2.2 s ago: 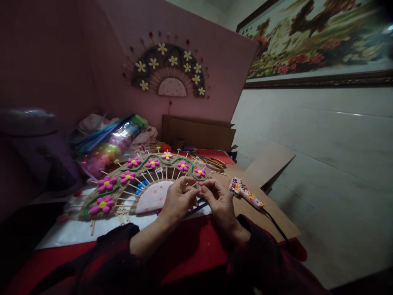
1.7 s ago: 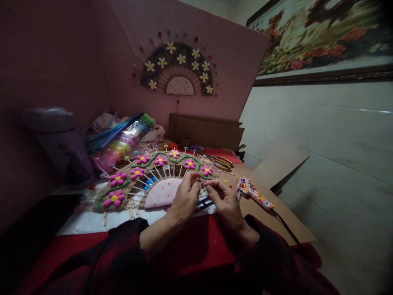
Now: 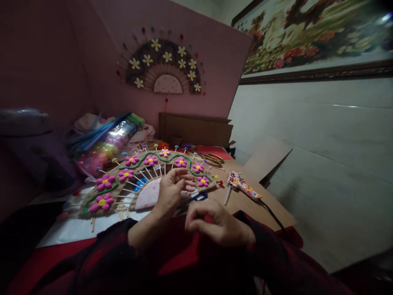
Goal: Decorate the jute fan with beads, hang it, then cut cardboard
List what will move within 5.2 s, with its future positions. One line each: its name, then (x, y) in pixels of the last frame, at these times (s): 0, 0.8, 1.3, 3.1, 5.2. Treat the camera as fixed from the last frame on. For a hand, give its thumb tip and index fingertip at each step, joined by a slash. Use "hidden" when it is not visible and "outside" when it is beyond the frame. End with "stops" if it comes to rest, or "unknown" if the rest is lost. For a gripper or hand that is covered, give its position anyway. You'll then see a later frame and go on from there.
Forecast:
jute fan with pink flowers: (150, 175) (151, 175) (152, 173) (173, 130) hidden
small white plastic packet: hidden hidden hidden (83, 164) (131, 131)
left hand: (192, 178)/(188, 171) (172, 173)/(176, 176) (169, 171)/(171, 172) (175, 159)/(177, 154) (137, 127)/(132, 125)
right hand: (187, 224)/(188, 233) (194, 196)/(191, 196) (187, 188)/(190, 188) (197, 157)/(198, 154) unknown

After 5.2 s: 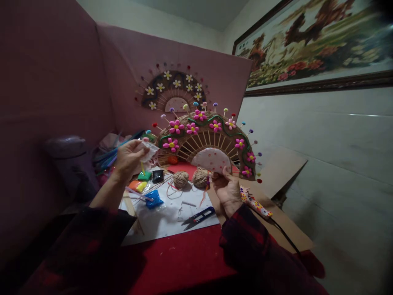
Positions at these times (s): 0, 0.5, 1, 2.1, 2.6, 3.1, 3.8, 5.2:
small white plastic packet: (149, 152) (148, 157) (149, 161) (152, 160) (145, 162) (153, 168) (150, 165) (145, 173)
left hand: (153, 148)/(149, 145) (149, 153)/(148, 146) (149, 156)/(148, 146) (155, 154)/(149, 149) (146, 154)/(142, 154) (153, 161)/(149, 159) (151, 157)/(148, 155) (151, 163)/(148, 161)

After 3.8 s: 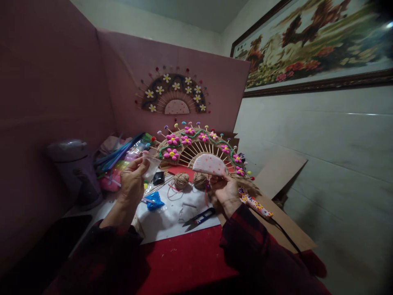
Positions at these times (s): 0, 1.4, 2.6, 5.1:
small white plastic packet: (150, 167) (146, 175) (145, 170) hidden
left hand: (151, 159)/(148, 157) (152, 165)/(148, 163) (152, 158)/(146, 160) (139, 160)/(139, 156)

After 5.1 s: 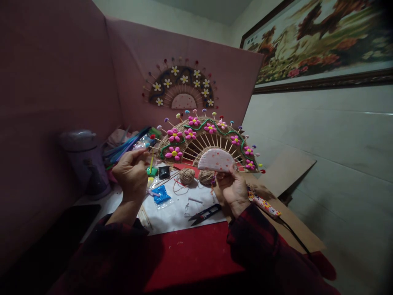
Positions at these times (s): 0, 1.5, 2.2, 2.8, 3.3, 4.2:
jute fan with pink flowers: (211, 142) hidden (247, 139) (249, 139) (208, 138) (202, 89)
left hand: (147, 153)/(147, 149) (209, 192)/(205, 178) (210, 199)/(208, 192) (212, 199)/(207, 193) (209, 200)/(205, 195) (209, 207)/(207, 203)

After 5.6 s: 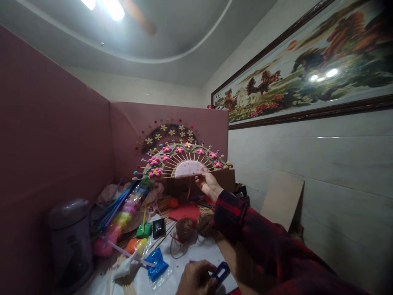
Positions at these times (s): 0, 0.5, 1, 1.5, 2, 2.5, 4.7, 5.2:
jute fan with pink flowers: (184, 157) (188, 162) (202, 193) (200, 192) (202, 194) (201, 196) (198, 201) (201, 197)
left hand: (219, 277)/(218, 277) (208, 280)/(217, 281) (214, 263)/(210, 281) (212, 267)/(210, 283) (209, 262)/(205, 281) (210, 266)/(205, 283) unknown
right hand: (198, 168)/(200, 169) (202, 177)/(205, 177) (219, 215)/(223, 217) (220, 215)/(222, 215) (223, 218)/(224, 220) (221, 222)/(222, 218) (218, 224)/(220, 222) unknown

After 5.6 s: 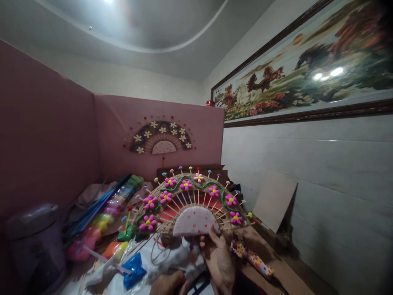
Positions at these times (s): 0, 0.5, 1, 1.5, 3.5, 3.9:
jute fan with pink flowers: (189, 198) (232, 139) (228, 117) (225, 120) (211, 125) (210, 125)
right hand: (210, 227)/(212, 226) (245, 160)/(246, 161) (238, 133)/(239, 132) (234, 134)/(234, 134) (222, 139)/(223, 140) (220, 139)/(221, 140)

